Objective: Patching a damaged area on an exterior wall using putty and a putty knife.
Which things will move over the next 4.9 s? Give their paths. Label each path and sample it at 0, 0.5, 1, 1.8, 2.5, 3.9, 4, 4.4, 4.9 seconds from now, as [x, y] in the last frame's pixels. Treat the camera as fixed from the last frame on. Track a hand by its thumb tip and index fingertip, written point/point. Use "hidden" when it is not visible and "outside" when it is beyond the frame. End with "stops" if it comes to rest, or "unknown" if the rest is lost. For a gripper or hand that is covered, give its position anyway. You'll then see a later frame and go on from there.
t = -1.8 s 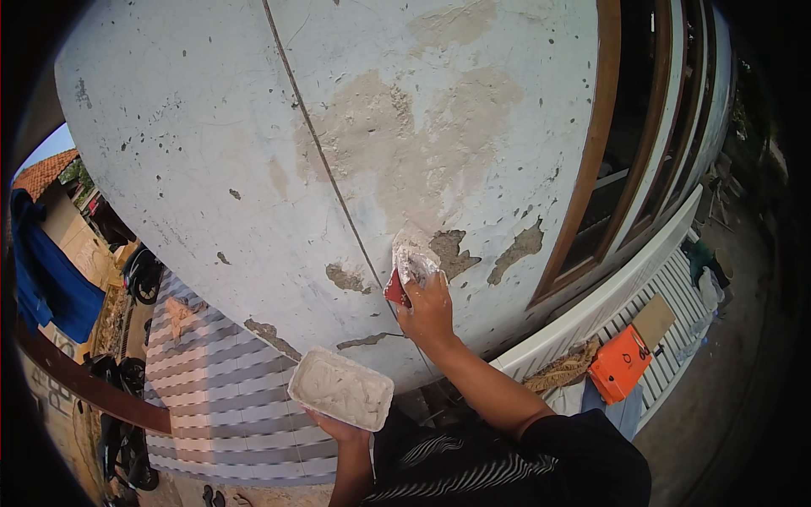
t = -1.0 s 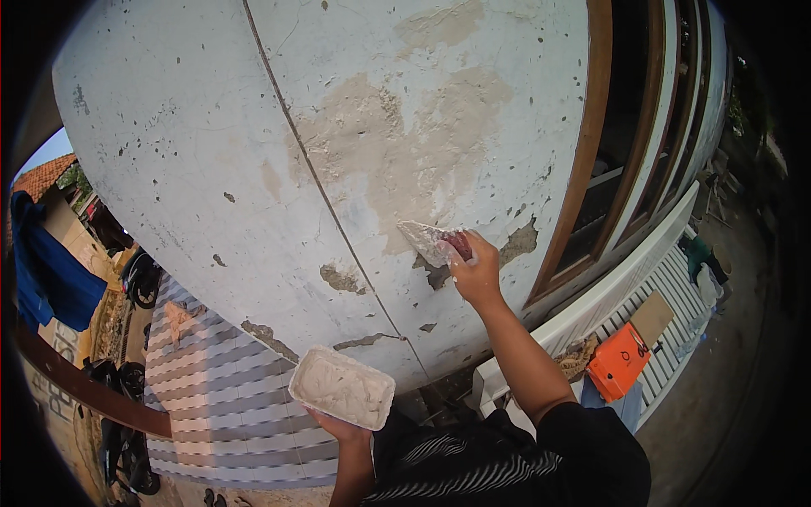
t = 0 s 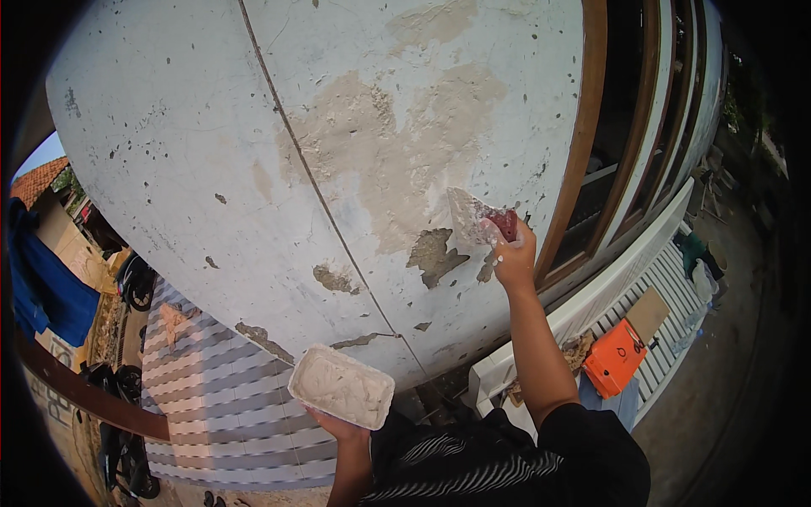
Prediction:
putty knife with red handle: [480, 219] [465, 252] [426, 256] [443, 259] [477, 249] [473, 261] [477, 258] [481, 277] [471, 270]
right hand: [480, 226]/[481, 222] [464, 273]/[464, 255] [431, 292]/[426, 268] [445, 291]/[443, 268] [483, 257]/[481, 247] [478, 270]/[478, 267] [480, 268]/[481, 264] [486, 280]/[488, 276] [482, 275]/[485, 264]

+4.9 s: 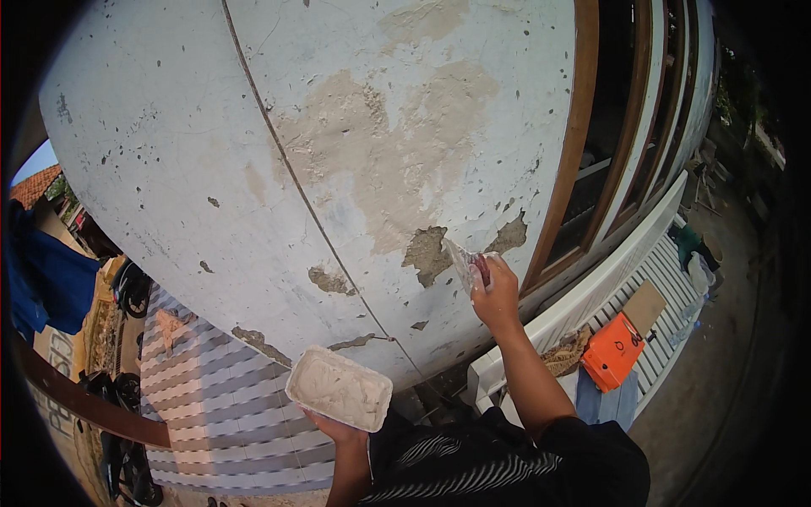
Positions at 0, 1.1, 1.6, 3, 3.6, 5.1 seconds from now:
putty knife with red handle: [466, 267] [471, 259] [482, 260] stops

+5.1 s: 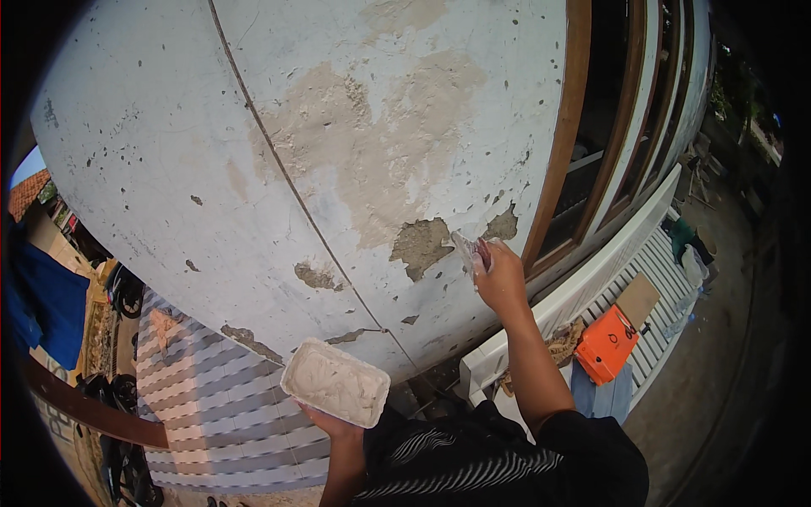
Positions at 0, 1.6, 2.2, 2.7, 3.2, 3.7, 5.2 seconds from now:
putty knife with red handle: [471, 255] [475, 259] [481, 262] [479, 261] [460, 241] stops
right hand: [476, 263]/[479, 253] [480, 262]/[484, 253] [483, 264]/[487, 256] [484, 266]/[486, 256] [461, 248]/[467, 232] [470, 245]/[472, 231] [469, 246]/[474, 228]

